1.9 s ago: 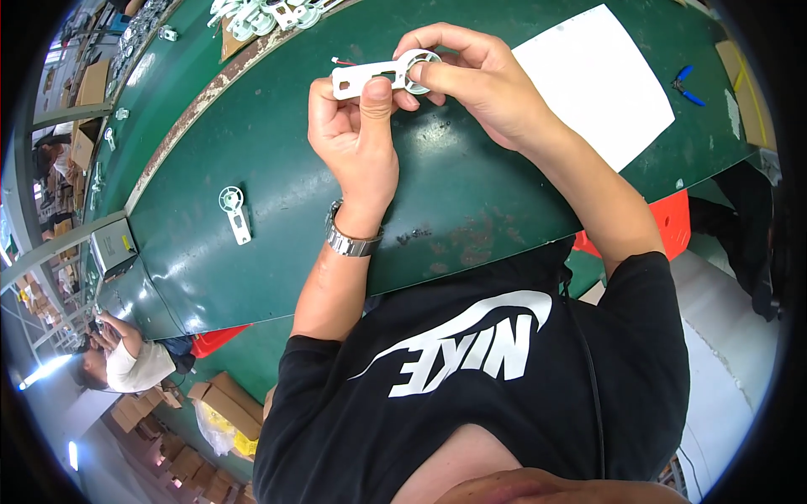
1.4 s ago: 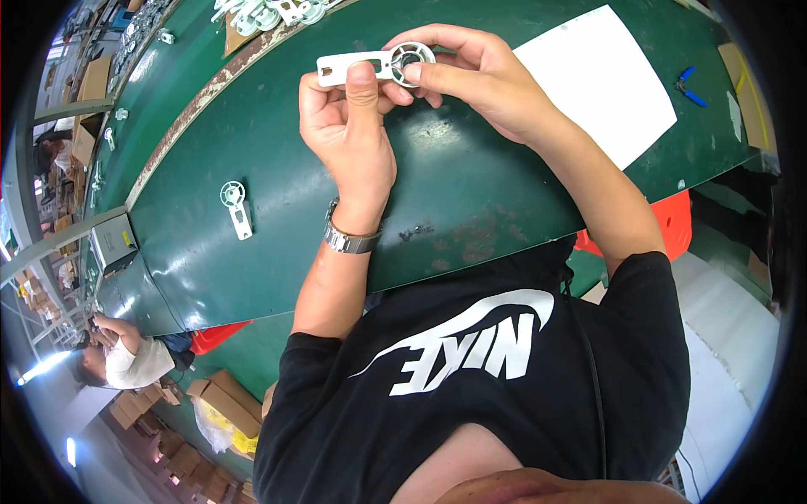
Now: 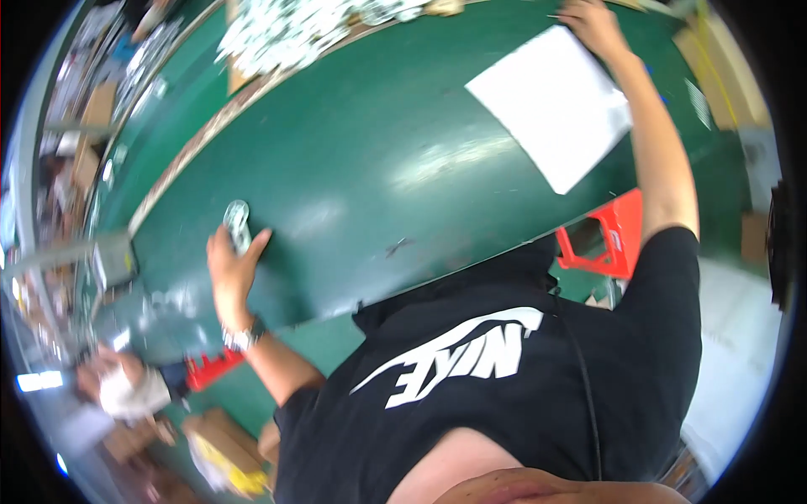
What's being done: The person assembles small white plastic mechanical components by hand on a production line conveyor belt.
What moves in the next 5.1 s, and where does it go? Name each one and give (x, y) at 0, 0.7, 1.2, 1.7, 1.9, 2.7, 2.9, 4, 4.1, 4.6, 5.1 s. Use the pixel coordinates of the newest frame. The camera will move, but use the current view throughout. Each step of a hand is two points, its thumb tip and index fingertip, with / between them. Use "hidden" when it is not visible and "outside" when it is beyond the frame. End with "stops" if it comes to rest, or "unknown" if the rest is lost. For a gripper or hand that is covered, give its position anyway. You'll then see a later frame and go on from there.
white plastic frame with round head: (238, 228) (357, 121) (362, 113) (371, 123) stops
small black motor with wires: (548, 30) (412, 92) (405, 99) (398, 106) (395, 108) (380, 120) (370, 116) (374, 120) stops
left hand: (264, 228)/(228, 218) (343, 121)/(344, 107) (344, 113)/(354, 107) (358, 118)/(368, 113) (355, 117)/(364, 112) (354, 118)/(359, 111) (353, 118)/(359, 112) (354, 123)/(364, 118) (354, 123)/(364, 117) (351, 123)/(362, 118) (354, 121)/(363, 110)
right hand: (576, 21)/(572, 13) (393, 88)/(395, 81) (394, 110)/(394, 104) (399, 122)/(386, 108) (411, 115)/(393, 94) (401, 129)/(395, 109) (398, 123)/(388, 106) (405, 121)/(399, 109) (405, 122)/(397, 111) (400, 123)/(398, 108) (398, 116)/(387, 106)

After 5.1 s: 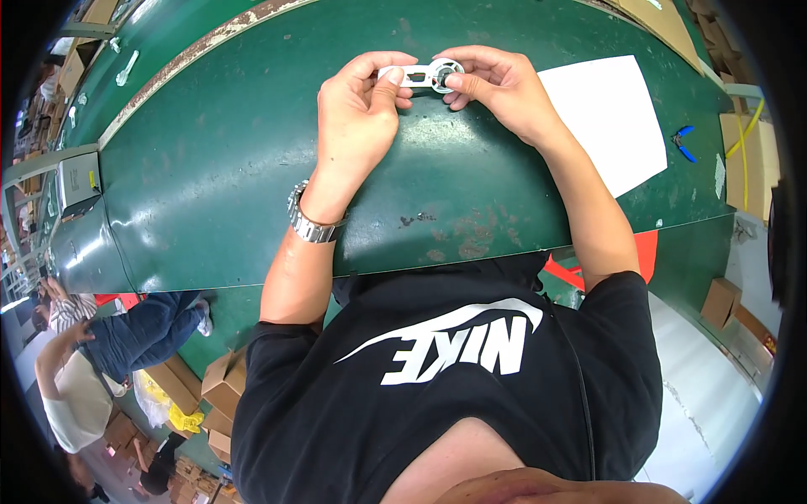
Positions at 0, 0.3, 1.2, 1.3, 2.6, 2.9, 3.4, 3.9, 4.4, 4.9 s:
left hand: (397, 69)/(411, 59) (405, 72)/(417, 65) (410, 70)/(421, 61) (412, 70)/(421, 60) (422, 90)/(426, 84) (422, 88)/(426, 82) (359, 326)/(353, 316) (362, 233)/(368, 228) (387, 227)/(393, 219) (398, 212)/(397, 208)
right hand: (447, 79)/(435, 62) (446, 77)/(440, 72) (445, 78)/(443, 61) (447, 75)/(442, 60) (550, 90)/(547, 67) (613, 151)/(655, 137) (649, 149)/(670, 140) (646, 146)/(665, 138) (649, 153)/(669, 147) (627, 153)/(652, 136)

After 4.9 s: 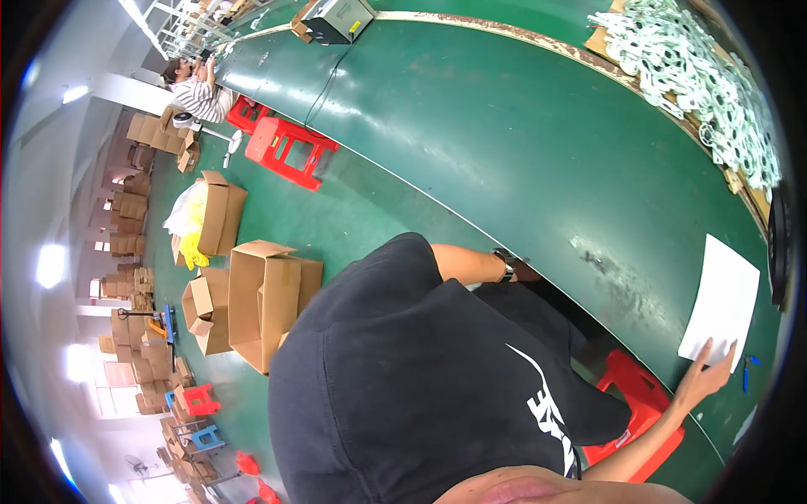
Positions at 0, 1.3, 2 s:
left hand: (532, 273)/(531, 272) (679, 304)/(637, 259) (636, 315)/(618, 246)
right hand: (715, 340)/(736, 340) (664, 499)/(670, 494) unknown

